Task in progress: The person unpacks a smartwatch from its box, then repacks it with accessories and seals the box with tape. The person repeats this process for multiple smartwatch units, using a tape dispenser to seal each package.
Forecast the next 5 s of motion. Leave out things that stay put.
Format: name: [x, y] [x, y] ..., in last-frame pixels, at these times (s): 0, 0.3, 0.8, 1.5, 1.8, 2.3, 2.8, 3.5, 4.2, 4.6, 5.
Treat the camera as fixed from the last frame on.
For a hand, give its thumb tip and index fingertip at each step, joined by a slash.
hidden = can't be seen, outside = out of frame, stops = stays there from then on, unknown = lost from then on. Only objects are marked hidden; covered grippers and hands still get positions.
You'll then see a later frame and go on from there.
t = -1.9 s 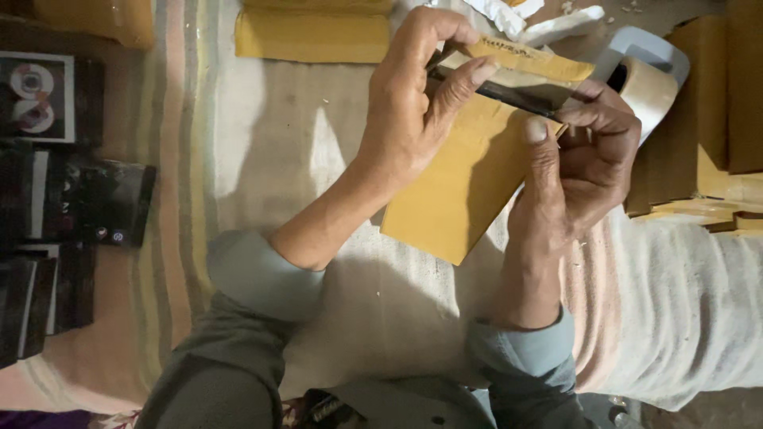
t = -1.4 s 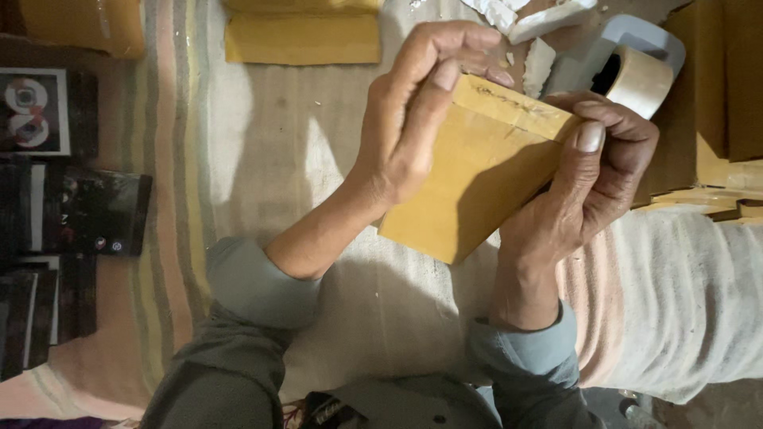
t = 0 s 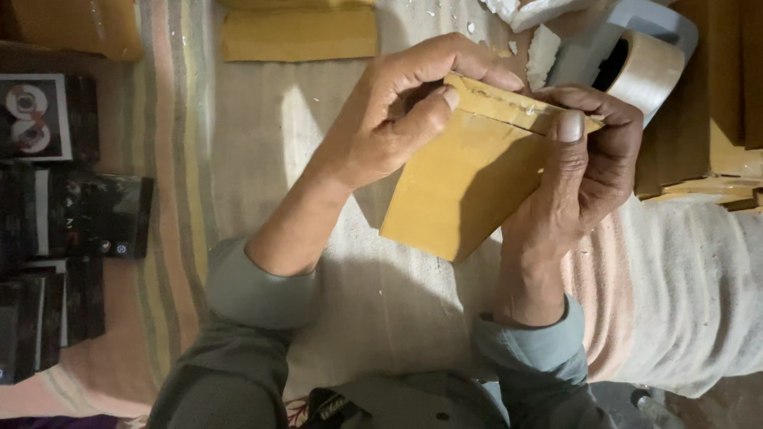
small yellow-brown cardboard box: [475, 169] [461, 173] [475, 183] [452, 161] [414, 165] [402, 175] [402, 174] [407, 175] [354, 206] [358, 189] [396, 218]
strip of clear tape: hidden hidden hidden hidden hidden hidden hidden [594, 215] [445, 224] [444, 177] [493, 188]
left hand: [453, 101]/[495, 84] [448, 103]/[497, 89] [506, 142]/[507, 126] [485, 188]/[533, 76] [474, 211]/[522, 151] [519, 169]/[514, 155] [555, 197]/[522, 174] [550, 196]/[512, 166] [439, 267]/[421, 170] [431, 261]/[437, 156] [499, 227]/[422, 182]
right hand: [577, 114]/[570, 112] [508, 128]/[520, 126] [567, 160]/[571, 132] [539, 104]/[542, 96] [735, 146]/[710, 156] [658, 167]/[721, 166] [668, 183]/[741, 162] [562, 238]/[593, 233] [460, 241]/[471, 171] [435, 199]/[489, 134] [483, 273]/[518, 201]

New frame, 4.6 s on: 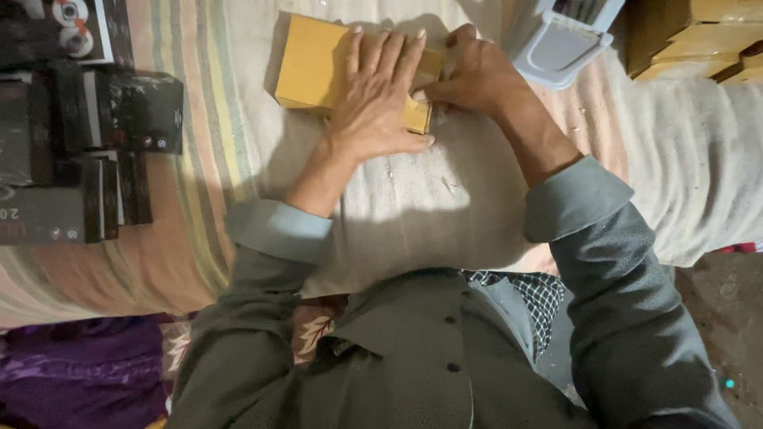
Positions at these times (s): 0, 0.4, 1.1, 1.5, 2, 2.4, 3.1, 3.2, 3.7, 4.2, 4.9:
small yellow-brown cardboard box: [355, 74] [389, 28] outside outside outside outside outside outside outside outside outside
strip of clear tape: [427, 74] outside outside outside hidden hidden hidden hidden hidden hidden hidden
left hand: [423, 145]/[415, 31] [463, 51]/outside outside outside [531, 20]/[476, 21] [445, 18]/[379, 23] outside outside outside outside outside/[381, 15]
right hand: [421, 92]/[459, 32] [452, 80]/[475, 31] outside outside [585, 2]/outside outside/[457, 24] outside outside [401, 58]/outside [406, 87]/outside outside

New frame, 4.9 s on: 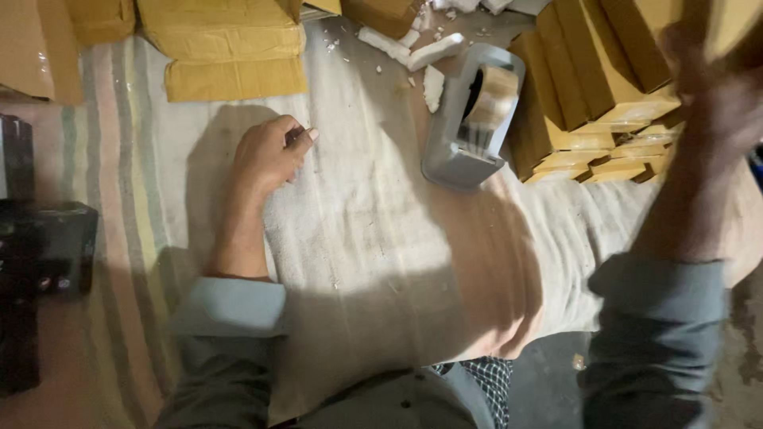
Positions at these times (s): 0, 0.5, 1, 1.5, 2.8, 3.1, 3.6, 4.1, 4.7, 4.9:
small yellow-brown cardboard box: [730, 30] [691, 8] [594, 45] stops
open brown cardboard carton: [30, 48] [30, 48] [30, 48] [30, 48] [30, 48] [30, 48] [30, 48] [75, 70] [129, 97] [206, 92]
left hand: [316, 132]/[303, 144] [317, 133]/[300, 137] [323, 138]/[307, 141] [323, 137]/[308, 144] [386, 186]/[380, 161] [385, 178]/[376, 161] [375, 172]/[374, 151] [146, 91]/[118, 81] [127, 122]/[113, 111] [228, 143]/[213, 140]
right hand: [600, 70]/[682, 22] [629, 78]/[661, 61] [371, 180]/[373, 174] [446, 147]/[542, 134] [457, 153]/[524, 137] [459, 153]/[502, 143] [394, 186]/[393, 176] [374, 184]/[375, 174] [384, 175]/[382, 167] [385, 173]/[383, 162]

